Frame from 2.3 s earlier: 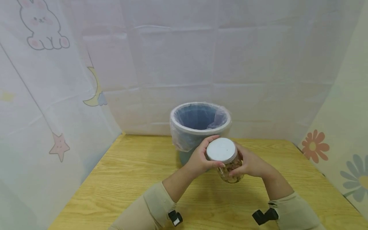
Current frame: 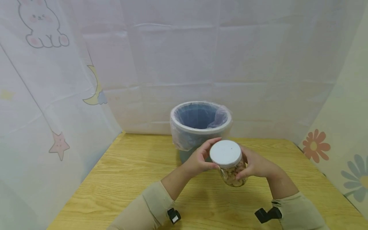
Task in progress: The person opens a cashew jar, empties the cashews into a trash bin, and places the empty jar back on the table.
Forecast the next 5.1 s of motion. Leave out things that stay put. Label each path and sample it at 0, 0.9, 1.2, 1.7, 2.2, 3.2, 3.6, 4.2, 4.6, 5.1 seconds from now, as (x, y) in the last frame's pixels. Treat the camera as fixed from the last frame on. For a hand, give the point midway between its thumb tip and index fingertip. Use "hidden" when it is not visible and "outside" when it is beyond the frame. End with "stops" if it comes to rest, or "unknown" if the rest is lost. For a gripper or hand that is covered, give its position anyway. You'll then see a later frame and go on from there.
clear plastic cashew jar: (232, 172) (231, 171) (231, 172) (231, 170) (232, 167) (236, 162) (238, 159) (242, 156) stops
white round jar lid: (225, 153) (224, 152) (223, 152) (219, 149) (211, 148) (199, 154) (196, 158) (202, 169) (202, 170) (204, 176)
left hand: (224, 152) (225, 152) (224, 151) (220, 149) (213, 148) (201, 153) (198, 158) (204, 169) (204, 170) (207, 175)
right hand: (233, 162) (233, 161) (232, 162) (232, 161) (233, 160) (240, 157) (242, 155) (246, 152) stops

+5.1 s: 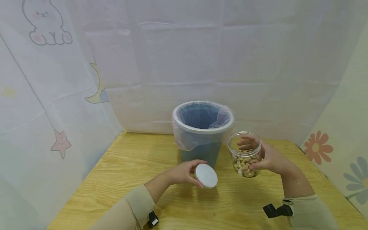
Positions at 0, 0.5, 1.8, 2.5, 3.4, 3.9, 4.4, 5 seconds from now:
white round jar lid: (206, 176) (207, 180) (204, 183) (203, 184) (200, 186) stops
left hand: (209, 175) (210, 180) (208, 182) (206, 183) (202, 186) (202, 187) (202, 186) (205, 181)

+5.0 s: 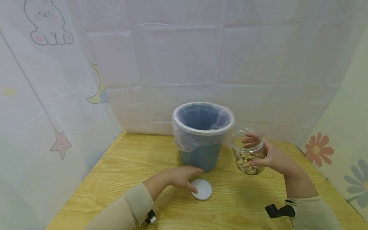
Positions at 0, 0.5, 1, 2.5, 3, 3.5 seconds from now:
clear plastic cashew jar: (248, 153) (249, 152) (249, 152) (251, 148) (252, 131) (249, 114)
left hand: (205, 182) (206, 170) (200, 149) (193, 131) stops
right hand: (252, 149) (252, 148) (252, 148) (254, 144) (254, 126) (250, 109)

